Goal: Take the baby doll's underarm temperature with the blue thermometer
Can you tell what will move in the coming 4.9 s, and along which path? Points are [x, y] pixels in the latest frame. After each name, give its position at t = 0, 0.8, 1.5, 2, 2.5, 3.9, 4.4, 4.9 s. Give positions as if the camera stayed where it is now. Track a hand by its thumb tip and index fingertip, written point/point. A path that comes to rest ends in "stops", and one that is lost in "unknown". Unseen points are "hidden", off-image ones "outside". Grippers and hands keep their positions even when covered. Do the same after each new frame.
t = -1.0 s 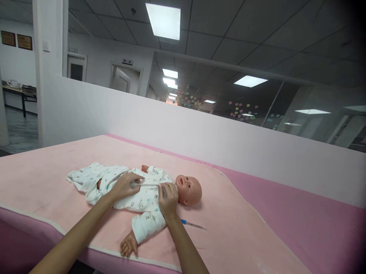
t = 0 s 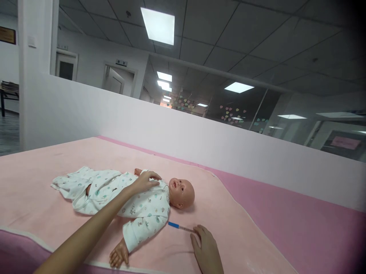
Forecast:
left hand: [158, 182]/[162, 179] [154, 175]/[155, 179] [153, 169]/[154, 166] [153, 176]/[154, 173] [156, 185]/[152, 175] stops
right hand: [195, 234]/[193, 230] [159, 183]/[154, 187] [160, 189]/[155, 190] [160, 187]/[156, 188] [172, 180]/[169, 183] [183, 184]/[179, 184] [188, 184]/[183, 179] [188, 184]/[181, 184]

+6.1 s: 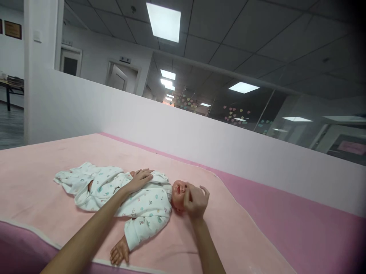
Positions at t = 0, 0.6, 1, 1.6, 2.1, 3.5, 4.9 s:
blue-tipped thermometer: hidden hidden [171, 180] [167, 181] [164, 179] [171, 179] [193, 235]
left hand: [154, 175]/[156, 177] [153, 177]/[155, 179] [153, 181]/[157, 182] [154, 180]/[155, 178] [150, 176]/[153, 173] [158, 181]/[159, 166] [161, 191]/[167, 190]
right hand: [188, 189]/[185, 186] [161, 184]/[159, 186] [183, 181]/[181, 177] [182, 183]/[179, 179] [178, 187]/[177, 181] [186, 189]/[186, 182] [164, 191]/[162, 184]

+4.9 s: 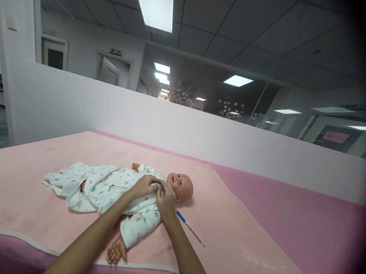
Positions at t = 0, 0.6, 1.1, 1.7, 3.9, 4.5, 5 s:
left hand: [158, 187]/[164, 186] [158, 185]/[164, 183] [159, 184]/[163, 178] [158, 187]/[161, 186] unknown
right hand: [161, 187]/[158, 180] [163, 186]/[161, 179] [165, 185]/[162, 182] [165, 186]/[162, 184] [161, 187]/[156, 182] [149, 187]/[146, 184] [151, 184]/[148, 185]

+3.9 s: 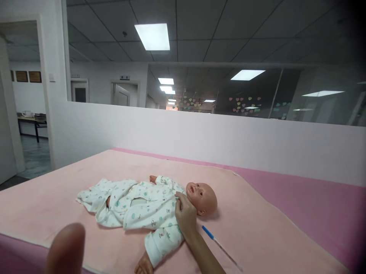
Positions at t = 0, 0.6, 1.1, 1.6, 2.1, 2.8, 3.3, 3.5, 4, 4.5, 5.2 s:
right hand: [180, 200]/[174, 195] [167, 201]/[164, 198] [169, 197]/[166, 199] [169, 196]/[165, 197] [169, 195]/[165, 197] [169, 195]/[165, 196] [169, 196]/[165, 197] [170, 196]/[166, 196] [170, 195]/[166, 196] [171, 194]/[167, 190] [172, 193]/[168, 189]

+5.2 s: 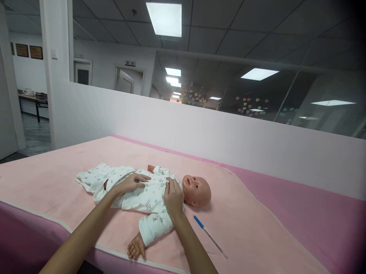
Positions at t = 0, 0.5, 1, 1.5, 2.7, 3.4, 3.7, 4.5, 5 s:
left hand: [146, 186]/[151, 185] [145, 187]/[148, 185] [146, 186]/[147, 186] [145, 187]/[148, 186] [144, 186]/[148, 186] [145, 185]/[148, 185] [146, 184]/[147, 184] [148, 180]/[147, 184] [142, 177]/[140, 179]

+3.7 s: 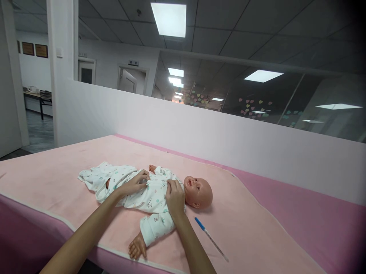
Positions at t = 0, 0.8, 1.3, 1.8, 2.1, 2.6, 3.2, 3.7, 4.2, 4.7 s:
blue-tipped thermometer: [211, 238] [211, 238] [211, 238] [211, 240] [193, 210] [174, 176] [177, 203] [194, 195] [197, 211] hidden
left hand: [148, 184]/[148, 184] [150, 181]/[149, 184] [144, 177]/[141, 178] [157, 187]/[159, 189] [171, 196]/[166, 202] [154, 169]/[155, 180] [155, 170]/[157, 180] [158, 170]/[160, 180] [178, 183]/[175, 185] [177, 188]/[179, 189]
right hand: [171, 183]/[166, 183] [172, 183]/[167, 183] [177, 184]/[172, 180] [212, 241]/[214, 241] [199, 213]/[197, 220] [193, 164]/[194, 172] [192, 191]/[187, 198] [208, 201]/[197, 203] [206, 219]/[201, 220] [192, 203]/[187, 200]

